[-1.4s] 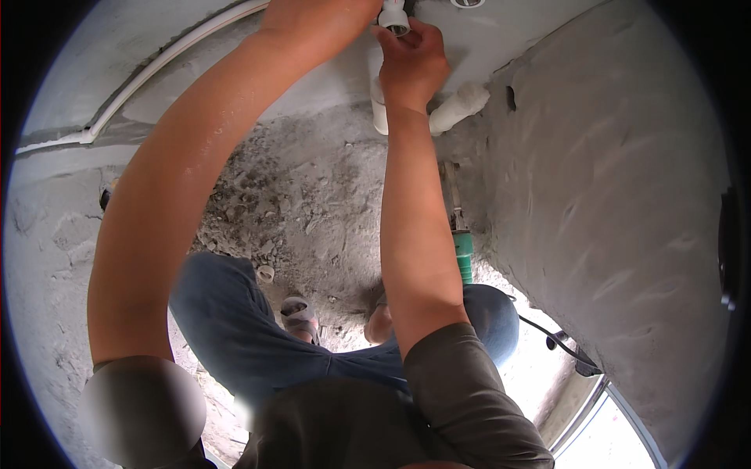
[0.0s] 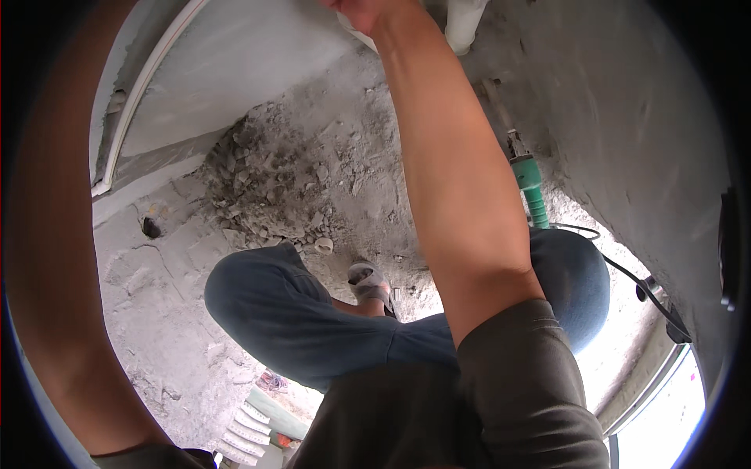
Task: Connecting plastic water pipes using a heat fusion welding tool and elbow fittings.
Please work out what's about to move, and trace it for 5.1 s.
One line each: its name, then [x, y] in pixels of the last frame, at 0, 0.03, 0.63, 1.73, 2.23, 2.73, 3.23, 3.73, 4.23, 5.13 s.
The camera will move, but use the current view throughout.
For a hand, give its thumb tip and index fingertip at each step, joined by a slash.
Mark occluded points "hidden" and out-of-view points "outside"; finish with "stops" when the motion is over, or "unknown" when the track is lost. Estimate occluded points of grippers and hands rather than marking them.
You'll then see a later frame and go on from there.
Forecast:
long white plastic water pipe with elbow and tee fittings: [182, 22] [184, 20] outside [177, 61] [152, 84] [169, 50] [175, 32] [167, 43] [166, 45] [157, 55]
left hand: outside outside outside [153, 81]/[169, 73] [162, 55]/[174, 62] [160, 57]/[173, 56] [148, 64]/[164, 63] [149, 65]/[168, 60] [153, 64]/[177, 57] [153, 65]/[178, 55]

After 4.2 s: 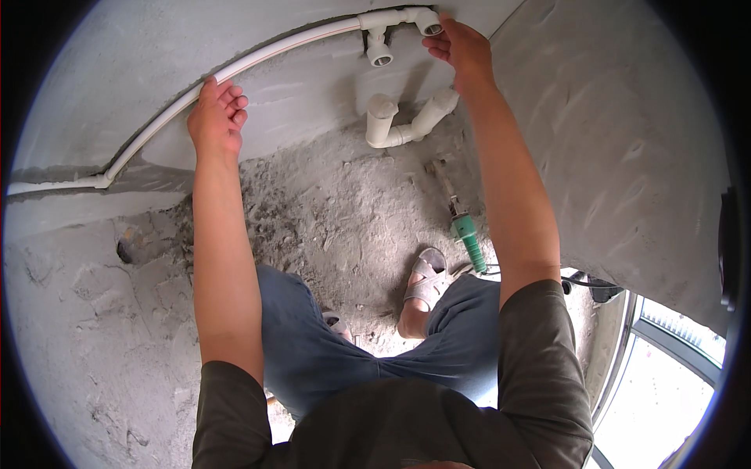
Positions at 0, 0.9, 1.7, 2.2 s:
left hand: [213, 79]/[230, 84] [211, 80]/[230, 83] [209, 84]/[222, 91] [236, 83]/[236, 94]
right hand: [444, 18]/[433, 27] [450, 16]/[434, 30] [444, 14]/[430, 33] [452, 41]/[449, 49]

